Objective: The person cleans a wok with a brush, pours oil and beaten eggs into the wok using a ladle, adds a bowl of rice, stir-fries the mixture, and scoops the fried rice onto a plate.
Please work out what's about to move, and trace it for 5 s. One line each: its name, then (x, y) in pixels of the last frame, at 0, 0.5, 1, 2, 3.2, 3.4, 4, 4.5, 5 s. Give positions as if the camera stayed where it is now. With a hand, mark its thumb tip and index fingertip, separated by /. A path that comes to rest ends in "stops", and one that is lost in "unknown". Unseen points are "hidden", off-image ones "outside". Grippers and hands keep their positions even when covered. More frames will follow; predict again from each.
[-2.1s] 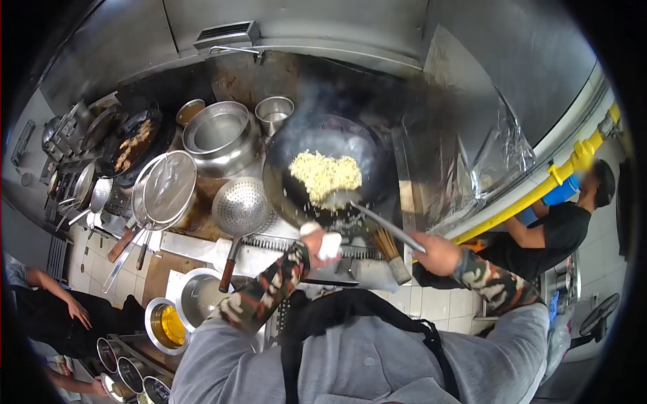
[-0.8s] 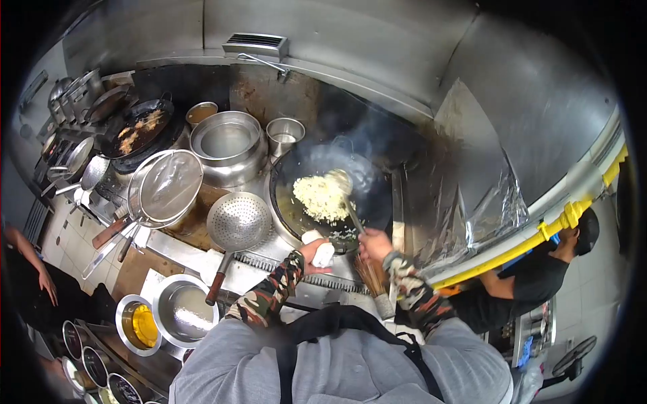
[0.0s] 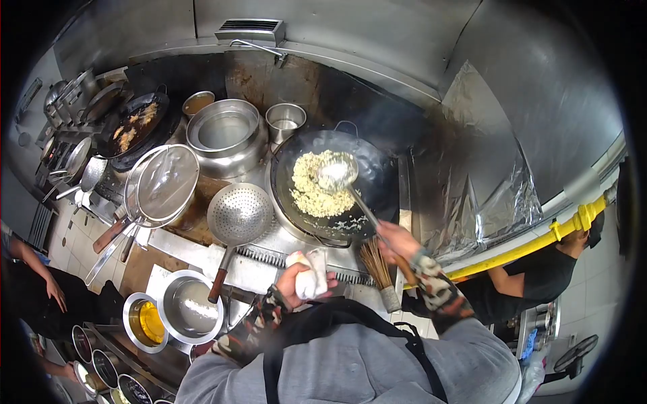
black wok: (335, 185) (335, 185) (335, 209) (341, 197) (335, 185) stops
long metal ladle with wooden handle: (362, 205) (366, 202) (374, 256) (378, 228) (345, 205) (354, 199) (361, 186) (364, 198) (339, 190)
white cloth: (309, 276) (302, 267) (333, 278) (327, 270) (323, 276) (315, 282) (324, 281) (305, 280) (318, 249)
left hand: (307, 267)/(325, 264) (302, 257)/(309, 256) (337, 258)/(343, 261) (331, 264)/(333, 268) (329, 271)/(332, 273) (324, 279)/(330, 276) (332, 286)/(335, 276) (312, 277)/(314, 274) (317, 236)/(327, 241)
right hand: (377, 231)/(371, 226) (376, 224)/(375, 216) (414, 296)/(406, 268) (408, 273)/(406, 244) (359, 224)/(354, 219) (368, 221)/(361, 219) (371, 214)/(368, 209) (373, 218)/(371, 214) (352, 221)/(353, 202)

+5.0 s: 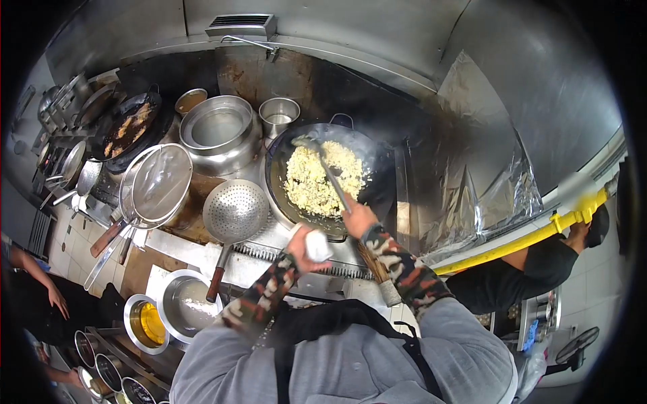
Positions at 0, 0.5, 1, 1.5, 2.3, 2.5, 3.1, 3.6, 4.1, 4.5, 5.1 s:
black wok: (330, 179) (334, 188) (332, 183) (332, 204) (339, 198) (340, 197) (333, 212) (348, 237) (332, 235) (294, 328) outside
long metal ladle with wooden handle: (335, 184) (363, 213) (383, 251) (384, 257) (371, 211) (394, 206) (362, 257) (348, 280) (359, 287) (348, 329) outside
white cloth: (315, 244) (326, 249) (325, 240) (332, 261) (322, 278) (317, 260) (309, 284) (320, 316) (324, 314) (316, 378) outside
left hand: (314, 231)/(324, 236) (329, 242)/(334, 249) (327, 230)/(332, 235) (335, 245)/(343, 249) (331, 282)/(333, 284) (318, 247)/(325, 254) (311, 274)/(316, 279) (323, 304)/(327, 305) (332, 307)/(331, 312) (316, 378)/(316, 373) outside
right hand: (349, 215)/(350, 196) (397, 252)/(389, 230) (415, 286)/(410, 258) (419, 297)/(411, 268) (395, 251)/(393, 227) (413, 241)/(410, 235) (378, 267)/(368, 276) (343, 313)/(330, 322) (377, 298)/(358, 306) (388, 324)/(396, 330) outside

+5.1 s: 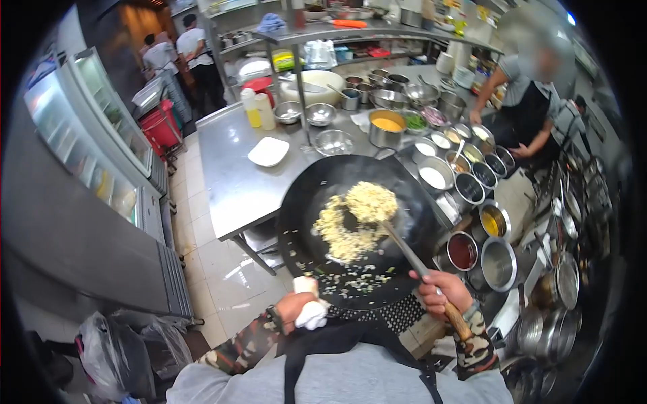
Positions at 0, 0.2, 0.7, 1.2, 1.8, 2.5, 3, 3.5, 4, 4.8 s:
black wok: (356, 230) (276, 232) (179, 292) (190, 316) (186, 304) (213, 311) (195, 304) (228, 317) (222, 328) (229, 332)
long metal ladle with wooden handle: (401, 244) (341, 197) (284, 163) (242, 177) (196, 277) (205, 300) (200, 285) (232, 231) (275, 156) (277, 154)
white cloth: (310, 312) (257, 321) (199, 368) (216, 366) (213, 323) (229, 325) (251, 341) (240, 340) (235, 351) (233, 356)
left hand: (316, 300)/(319, 299) (256, 310)/(260, 308) (194, 359)/(199, 357) (214, 361)/(216, 360) (206, 320)/(209, 318) (227, 323)/(228, 323) (235, 335)/(238, 333) (237, 336)/(239, 335) (232, 344)/(235, 343) (232, 351)/(235, 350)
right hand: (429, 277)/(414, 275) (373, 217)/(359, 219) (301, 191)/(303, 178) (264, 219)/(264, 207) (213, 281)/(219, 285) (219, 296)/(225, 302) (214, 293)/(220, 297) (259, 240)/(252, 249) (285, 162)/(286, 169) (292, 183)/(296, 173)

